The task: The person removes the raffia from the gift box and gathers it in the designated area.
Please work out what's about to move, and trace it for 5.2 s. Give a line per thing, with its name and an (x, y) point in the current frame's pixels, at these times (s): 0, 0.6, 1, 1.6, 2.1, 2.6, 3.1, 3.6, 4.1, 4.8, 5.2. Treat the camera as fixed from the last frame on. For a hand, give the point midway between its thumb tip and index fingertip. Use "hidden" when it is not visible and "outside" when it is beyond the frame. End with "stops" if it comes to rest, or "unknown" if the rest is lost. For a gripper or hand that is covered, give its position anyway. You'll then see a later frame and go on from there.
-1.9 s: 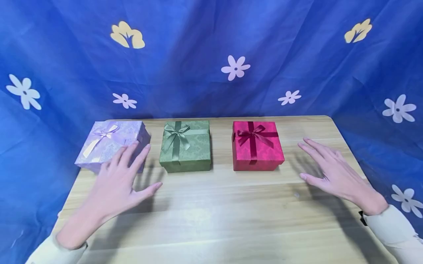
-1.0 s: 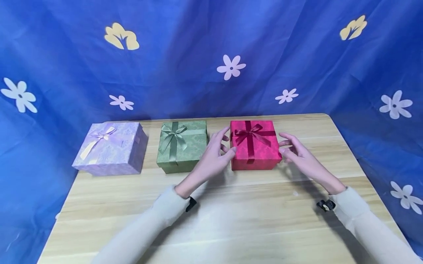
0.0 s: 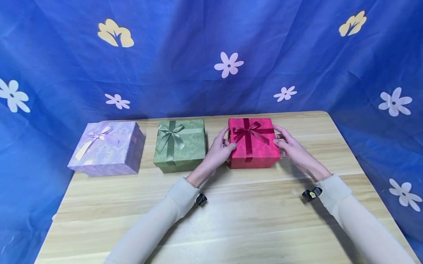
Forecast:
red gift box lid with ribbon bow: (254, 139) (256, 135) (258, 134) (261, 136) (262, 140) (271, 149) (267, 181) (262, 190) (257, 190) stops
left hand: (221, 135) (221, 126) (221, 125) (226, 138) (225, 141) (226, 154) (223, 171) (226, 192) (225, 196) (225, 187) (224, 166)
right hand: (263, 133) (266, 129) (270, 128) (275, 138) (277, 144) (283, 158) (288, 176) (277, 188) (269, 191) (268, 185) (271, 159)

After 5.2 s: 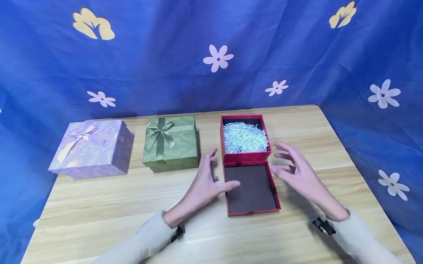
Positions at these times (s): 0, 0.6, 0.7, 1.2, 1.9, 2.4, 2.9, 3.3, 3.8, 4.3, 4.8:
bunch of light blue raffia: (245, 139) (245, 139) (245, 139) (233, 137) (231, 137) (235, 138) (238, 135) (243, 130) (267, 120) (286, 117) (295, 110)
left hand: (217, 164) (220, 143) (220, 142) (219, 139) (221, 139) (220, 141) (218, 142) (218, 140) (224, 136) (223, 136) unknown
right hand: (263, 155) (238, 130) (233, 132) (220, 136) (219, 139) (223, 136) (228, 128) (234, 121) (257, 107) (279, 104) (291, 97)

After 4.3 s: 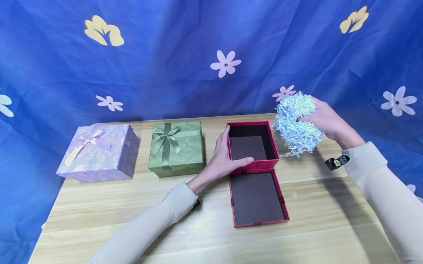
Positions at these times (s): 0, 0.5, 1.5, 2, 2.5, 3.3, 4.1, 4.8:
bunch of light blue raffia: (296, 124) (305, 116) (294, 115) (297, 118) stops
right hand: (287, 109) (299, 102) (297, 105) (298, 109) (292, 112) (251, 122) (200, 128) (186, 134)

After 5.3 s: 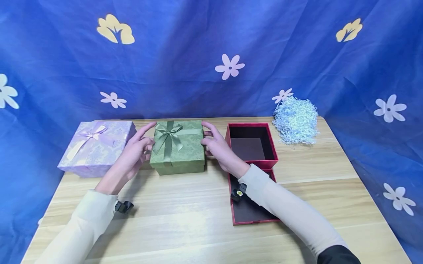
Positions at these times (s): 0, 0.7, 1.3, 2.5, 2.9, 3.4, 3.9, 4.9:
green gift box lid with ribbon bow: (178, 143) (176, 137) (174, 138) (173, 180) (175, 194) (179, 198) stops
left hand: (142, 131) (139, 130) (134, 140) (128, 180) (129, 190) (137, 201) (141, 205) (135, 169)
right hand: (189, 132) (191, 128) (189, 139) (198, 167) (195, 184) (191, 199) (190, 203) (191, 154)

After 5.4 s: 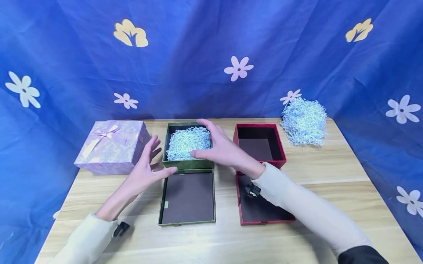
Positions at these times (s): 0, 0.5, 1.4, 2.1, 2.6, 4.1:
bunch of light blue raffia: (188, 143) (180, 144) (177, 146) (177, 145) (177, 142) (213, 120)
left hand: (153, 151) (160, 146) (163, 144) (163, 143) (160, 145) (159, 141)
right hand: (182, 136) (166, 139) (163, 145) (166, 143) (165, 135) (203, 109)

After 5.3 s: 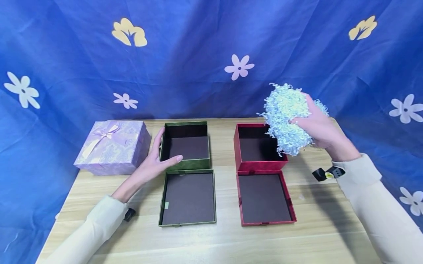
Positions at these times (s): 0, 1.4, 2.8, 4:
bunch of light blue raffia: (287, 119) (319, 149) (324, 153) (324, 153)
right hand: (281, 107) (321, 138) (324, 135) (259, 130)

